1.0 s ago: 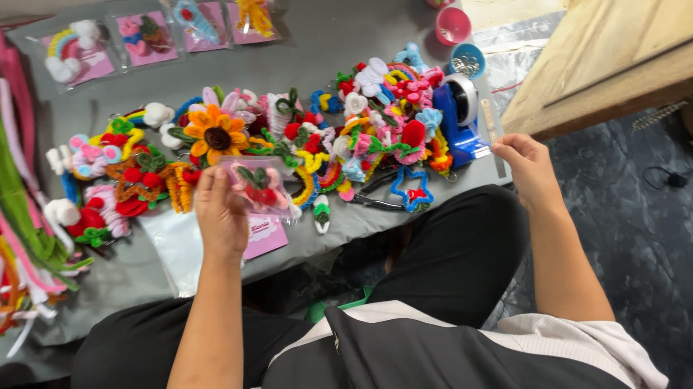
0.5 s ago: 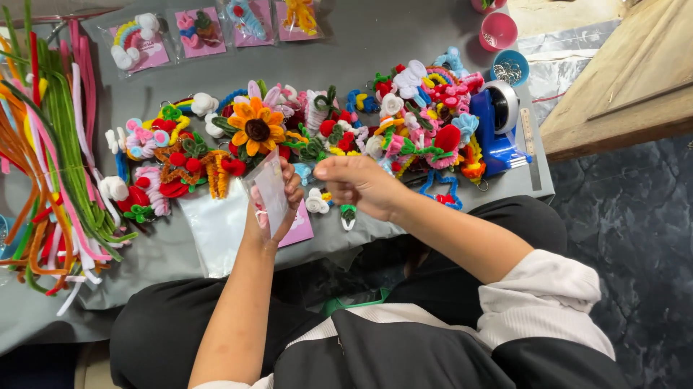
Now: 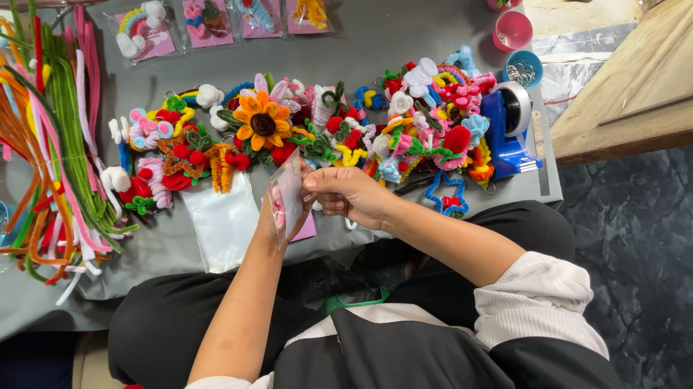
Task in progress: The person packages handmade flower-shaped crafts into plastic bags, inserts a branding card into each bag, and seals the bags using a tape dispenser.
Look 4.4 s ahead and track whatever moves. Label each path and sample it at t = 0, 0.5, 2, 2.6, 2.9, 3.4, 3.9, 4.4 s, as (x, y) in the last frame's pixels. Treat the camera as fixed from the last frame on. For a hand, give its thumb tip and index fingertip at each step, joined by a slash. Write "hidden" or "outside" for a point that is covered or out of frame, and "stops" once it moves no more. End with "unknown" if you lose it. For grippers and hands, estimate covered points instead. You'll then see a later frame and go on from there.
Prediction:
clear bag with pink star and cherry craft: (286, 197) (295, 198) (321, 172) (300, 159) (322, 177) (339, 176) (340, 177) (317, 174)
left hand: (292, 169)/(301, 161) (298, 166)/(308, 168) (281, 158)/(285, 158) (267, 156)/(265, 151) (295, 164)/(300, 156) (327, 180)/(324, 171) (325, 179)/(323, 173) (293, 161)/(311, 178)
right hand: (311, 184)/(310, 187) (306, 189)/(311, 191) (334, 139)/(329, 140) (329, 180)/(331, 180) (331, 151)/(326, 146) (350, 133)/(349, 154) (351, 133)/(354, 156) (338, 153)/(330, 162)

